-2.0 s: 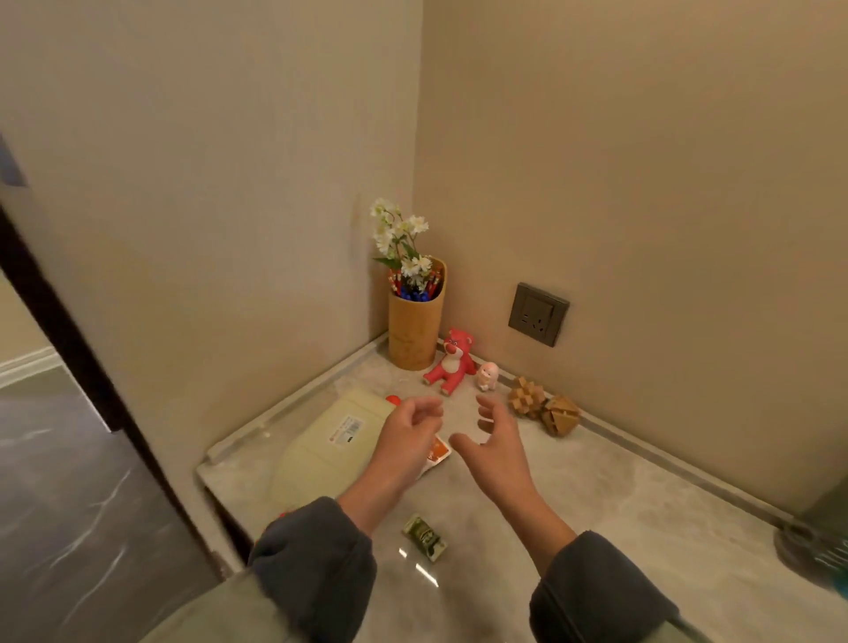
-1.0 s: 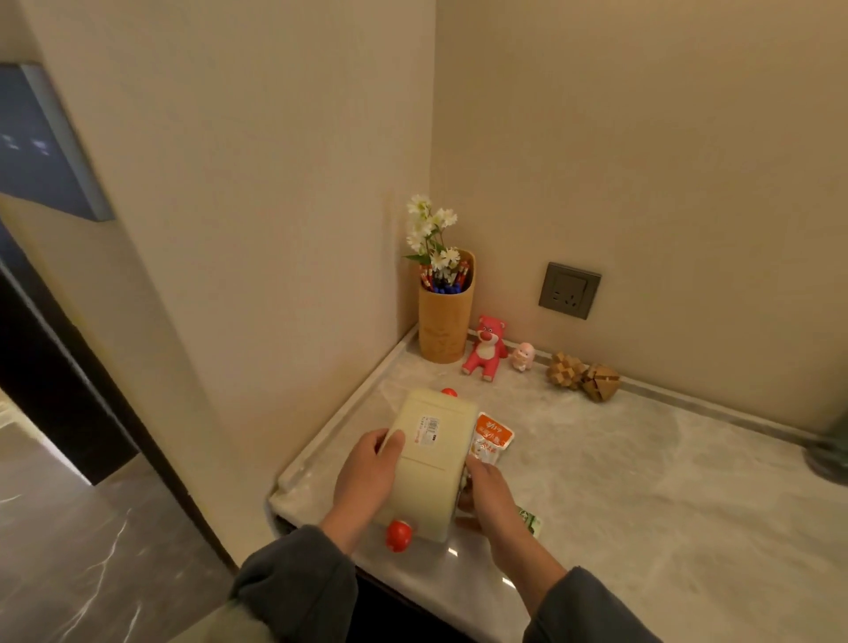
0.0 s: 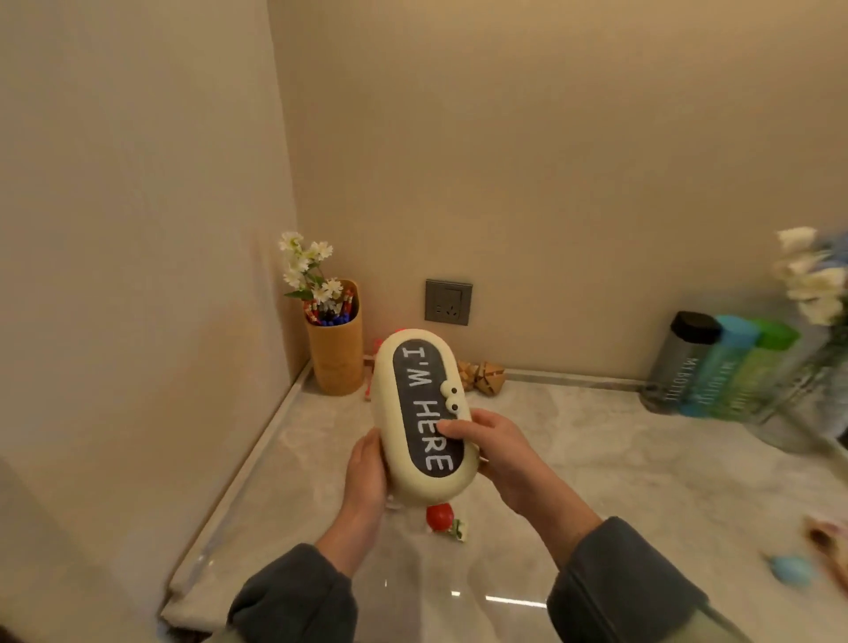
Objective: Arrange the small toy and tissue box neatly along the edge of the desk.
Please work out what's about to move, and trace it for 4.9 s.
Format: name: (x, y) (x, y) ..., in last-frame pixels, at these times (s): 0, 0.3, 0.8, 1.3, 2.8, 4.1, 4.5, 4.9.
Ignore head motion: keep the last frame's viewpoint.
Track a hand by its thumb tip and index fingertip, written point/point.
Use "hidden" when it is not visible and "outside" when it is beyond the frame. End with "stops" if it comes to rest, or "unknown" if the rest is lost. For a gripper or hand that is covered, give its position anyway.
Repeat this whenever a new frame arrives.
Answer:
cream "I'M HERE" tissue box: (423, 416) (525, 414) (584, 405) (587, 379) stops
small blue figurine: (791, 570) (791, 570) (791, 570) (791, 570) (791, 570) (753, 527) (758, 536) (751, 510)
small orange-brown mouse figurine: (822, 536) (822, 536) (822, 536) (822, 536) (822, 536) hidden (798, 510) (764, 474)
left hand: (380, 427)/(407, 431) (463, 395)/(486, 402) (544, 404)/(534, 402) (554, 394)/(536, 375) (797, 556)/(807, 540) (772, 522)/(778, 513) (745, 513)/(761, 505) (754, 458)/(764, 475)
right hand: (434, 427)/(438, 418) (541, 431)/(539, 395) (610, 416)/(584, 394) (608, 394)/(584, 362) outside (811, 533)/(799, 514) (794, 510)/(800, 519) (755, 486)/(754, 423)

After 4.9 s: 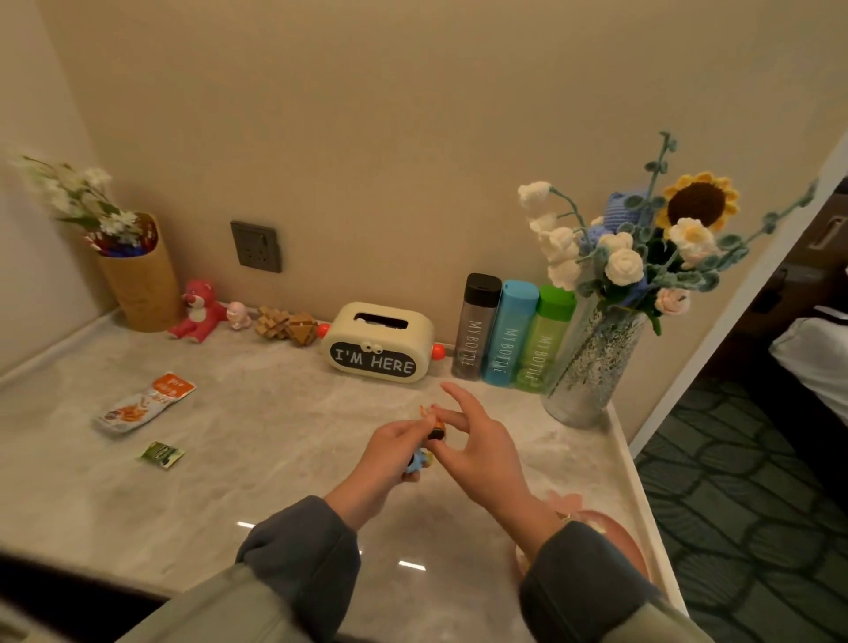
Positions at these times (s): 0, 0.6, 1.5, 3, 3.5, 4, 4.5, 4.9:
small blue figurine: (417, 461) (324, 369) (330, 289) (327, 302) (375, 308) (405, 301) stops
small orange-brown mouse figurine: (435, 427) (341, 326) (353, 281) (360, 292) stops
left hand: (432, 411)/(443, 429) (347, 338)/(354, 341) (354, 290)/(353, 282) (314, 272)/(336, 267) (362, 284)/(380, 281) (381, 323)/(387, 295) stops
right hand: (420, 437)/(441, 377) (348, 336)/(344, 326) (349, 292)/(356, 286) (334, 301)/(340, 299) (372, 311)/(377, 301) (402, 308)/(404, 296) (403, 312)/(409, 291) (408, 319)/(413, 296)

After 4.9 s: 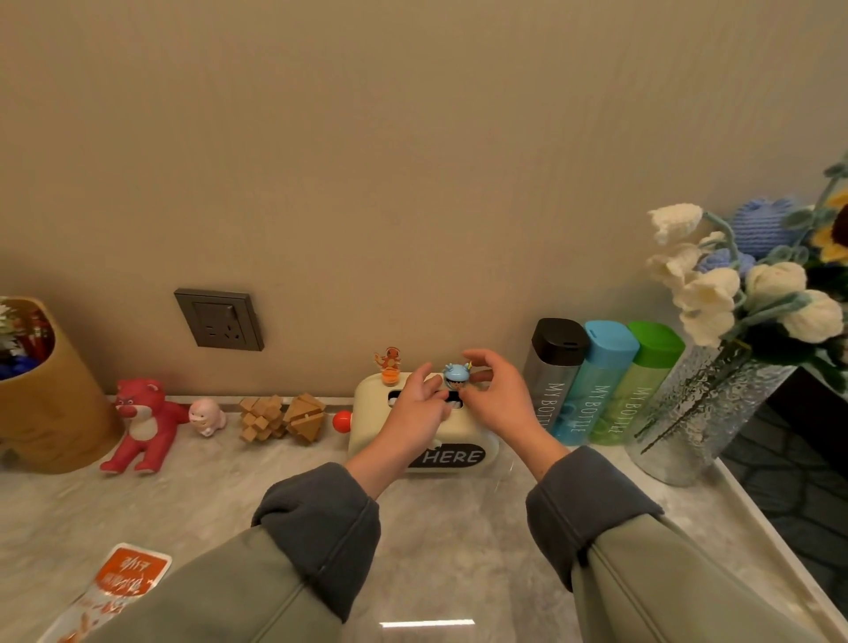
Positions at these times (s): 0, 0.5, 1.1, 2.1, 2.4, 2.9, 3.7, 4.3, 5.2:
pink dish of snacks: outside outside outside outside outside outside (250, 608) stops
orange and white snack packet: (110, 591) (110, 591) (110, 591) (110, 591) (110, 591) (110, 591) (110, 591) (127, 609) (229, 587)
small green snack packet: hidden hidden outside outside outside outside outside outside (290, 576)
left hand: (442, 414)/(427, 366) (442, 416)/(441, 378) (580, 548)/(612, 525) outside outside outside (179, 636)/(175, 576) outside/(94, 607) (201, 612)/(179, 588)
right hand: (462, 390)/(461, 356) (469, 411)/(476, 367) (647, 562)/(657, 517) outside outside outside (274, 632)/(286, 565) outside (286, 580)/(289, 561)

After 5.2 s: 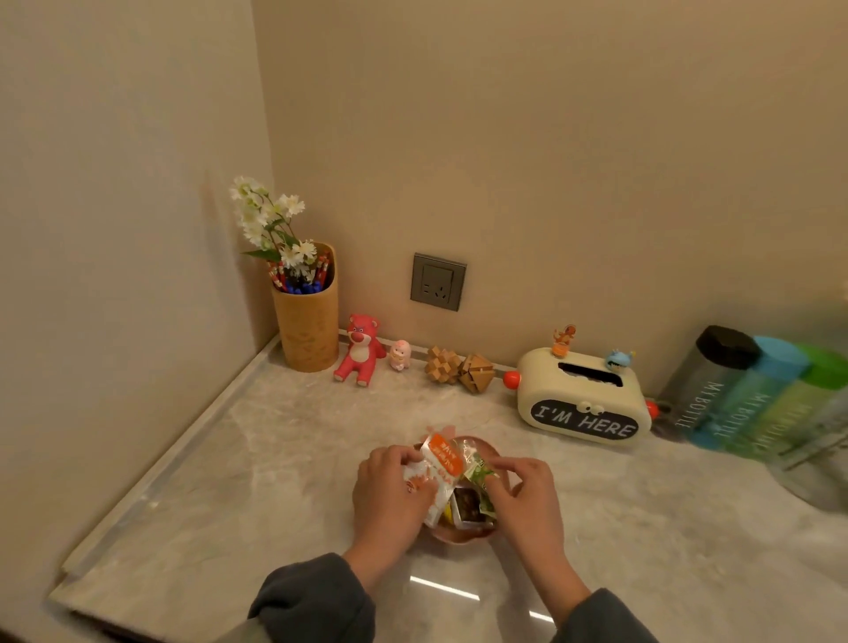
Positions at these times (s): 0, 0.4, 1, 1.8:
pink dish of snacks: (460, 491) (463, 493) (636, 530) (769, 522)
orange and white snack packet: (436, 471) (438, 470) (595, 500) (715, 495)
small green snack packet: (482, 475) (483, 482) (652, 523) (778, 520)
left hand: (430, 475)/(420, 453) (434, 486)/(412, 446) (592, 508)/(581, 470) (727, 507)/(707, 467)
right hand: (486, 473)/(488, 461) (501, 484)/(497, 478) (674, 538)/(674, 528) (811, 536)/(801, 520)

